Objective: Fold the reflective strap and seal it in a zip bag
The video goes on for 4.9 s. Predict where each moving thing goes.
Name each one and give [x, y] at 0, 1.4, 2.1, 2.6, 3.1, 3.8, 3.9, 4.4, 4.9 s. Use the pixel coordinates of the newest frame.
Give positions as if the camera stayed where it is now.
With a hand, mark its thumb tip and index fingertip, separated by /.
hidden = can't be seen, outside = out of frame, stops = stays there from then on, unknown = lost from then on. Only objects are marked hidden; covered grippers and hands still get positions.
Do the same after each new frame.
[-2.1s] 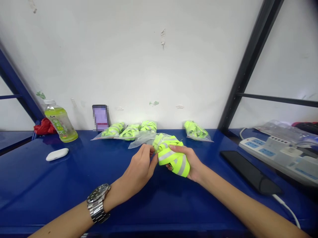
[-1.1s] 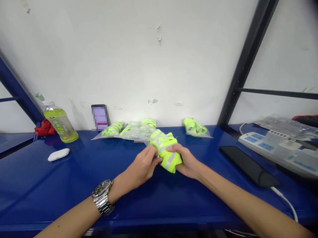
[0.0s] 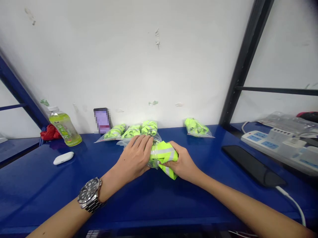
neon yellow reflective strap: [161, 155] [158, 159] [156, 159] [166, 159] [156, 165] [153, 159] [147, 155] [149, 159] [158, 161]
clear plastic zip bag: [139, 149] [139, 157] [141, 156] [145, 154] [147, 161] [143, 156] [142, 153] [143, 156] [145, 156]
left hand: [151, 161]/[155, 139] [154, 158]/[167, 143] [153, 164]/[174, 151] [156, 159]/[163, 143] [162, 165]/[172, 153] [159, 159]/[170, 146] [161, 158]/[174, 149] [162, 161]/[177, 152] [164, 162]/[160, 137]
right hand: [161, 163]/[164, 153] [165, 166]/[156, 156] [161, 166]/[158, 162] [160, 160]/[165, 161] [165, 166]/[168, 165] [165, 168]/[164, 165] [165, 164]/[164, 167] [163, 162]/[159, 165] [164, 168]/[156, 161]

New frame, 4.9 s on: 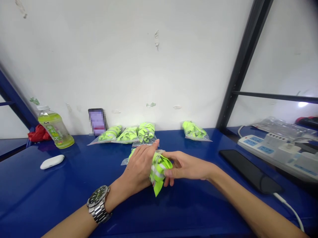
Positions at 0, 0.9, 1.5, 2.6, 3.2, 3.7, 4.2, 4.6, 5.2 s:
neon yellow reflective strap: [156, 168] [142, 163] [155, 165] [156, 169] [146, 163] [158, 149] [155, 150] [159, 150] [161, 158]
clear plastic zip bag: [142, 162] [140, 165] [149, 165] [158, 172] [154, 173] [158, 151] [155, 149] [159, 150] [161, 157]
left hand: [162, 169]/[158, 142] [160, 167]/[169, 147] [164, 167]/[157, 141] [165, 172]/[159, 146] [166, 176]/[178, 161] [150, 157]/[159, 154] [151, 140]/[140, 135] [150, 131]/[142, 136] [156, 149]/[145, 149]
right hand: [162, 176]/[154, 167] [161, 162]/[161, 165] [163, 171]/[164, 174] [162, 160]/[166, 140] [163, 161]/[167, 159] [168, 143]/[172, 143] [168, 139]/[160, 134] [172, 133]/[171, 128] [169, 144]/[162, 135]

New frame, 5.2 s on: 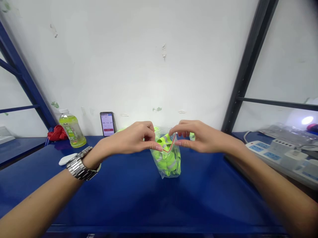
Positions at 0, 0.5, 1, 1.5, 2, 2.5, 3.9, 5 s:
neon yellow reflective strap: [167, 157] [169, 153] [172, 157] [171, 151] [173, 151] [172, 149] [171, 156] [168, 157]
clear plastic zip bag: [167, 156] [169, 151] [172, 154] [171, 152] [173, 150] [172, 147] [171, 154] [168, 156]
left hand: [164, 149]/[153, 149] [156, 134]/[155, 138] [175, 143]/[167, 148] [159, 159]/[157, 148] [156, 132]/[155, 136] [157, 136]/[157, 134] [157, 138]/[158, 135] [151, 140]/[152, 143]
right hand: [175, 145]/[169, 137] [186, 141]/[183, 138] [181, 145]/[178, 143] [187, 151]/[184, 148] [187, 137]/[188, 139] [187, 135]/[186, 135] [186, 139]/[184, 139] [189, 141]/[188, 144]

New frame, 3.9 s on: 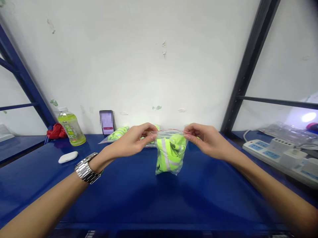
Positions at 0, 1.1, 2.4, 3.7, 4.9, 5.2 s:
neon yellow reflective strap: [170, 154] [168, 155] [168, 156] [167, 156] [164, 158] [165, 157]
clear plastic zip bag: [170, 152] [168, 154] [168, 155] [167, 154] [164, 157] [165, 156]
left hand: [157, 137]/[158, 134] [151, 139]/[151, 141] [156, 141]/[157, 138] [159, 140]/[157, 140] [159, 142]/[157, 145] [158, 141]/[158, 144]
right hand: [185, 137]/[184, 137] [188, 139]/[188, 142] [188, 142]/[190, 144] [177, 143]/[173, 133] [170, 141]/[170, 146] [168, 141]/[169, 145]

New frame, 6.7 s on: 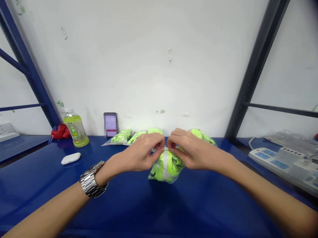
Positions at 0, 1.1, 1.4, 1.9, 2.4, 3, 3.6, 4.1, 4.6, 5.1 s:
left hand: [160, 150]/[160, 152] [167, 150]/[163, 154] [167, 151]/[164, 153] [164, 147]/[163, 151] [169, 146]/[165, 152] [165, 146]/[164, 151] [160, 147]/[165, 152] [157, 145]/[165, 146] [169, 145]/[173, 148] [164, 147]/[168, 150]
right hand: [173, 149]/[174, 153] [174, 149]/[175, 153] [175, 151]/[175, 154] [179, 149]/[176, 149] [180, 146]/[177, 151] [181, 146]/[177, 152] [184, 145]/[177, 150] [180, 145]/[176, 145] [192, 146]/[185, 148] [187, 147]/[181, 149]

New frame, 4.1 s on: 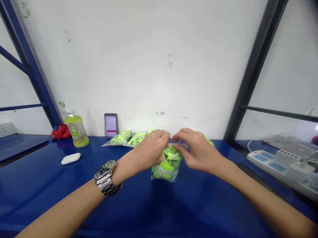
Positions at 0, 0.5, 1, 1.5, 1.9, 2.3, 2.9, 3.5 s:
neon yellow reflective strap: [167, 163] [171, 162] [168, 165] [168, 167] [175, 157] [182, 166] [180, 154] [178, 142]
clear plastic zip bag: [167, 162] [171, 161] [168, 163] [168, 166] [175, 156] [183, 165] [181, 156] [178, 143]
left hand: [157, 146]/[165, 147] [169, 146]/[172, 149] [164, 148]/[168, 150] [168, 150]/[176, 149] [160, 149]/[167, 151] [165, 161]/[170, 166] [168, 165]/[172, 166] [180, 132]/[178, 130]
right hand: [180, 146]/[175, 146] [191, 147]/[185, 149] [187, 148]/[181, 150] [189, 151]/[184, 151] [195, 149]/[190, 151] [212, 166]/[205, 168] [203, 178]/[192, 179] [191, 152]/[186, 146]

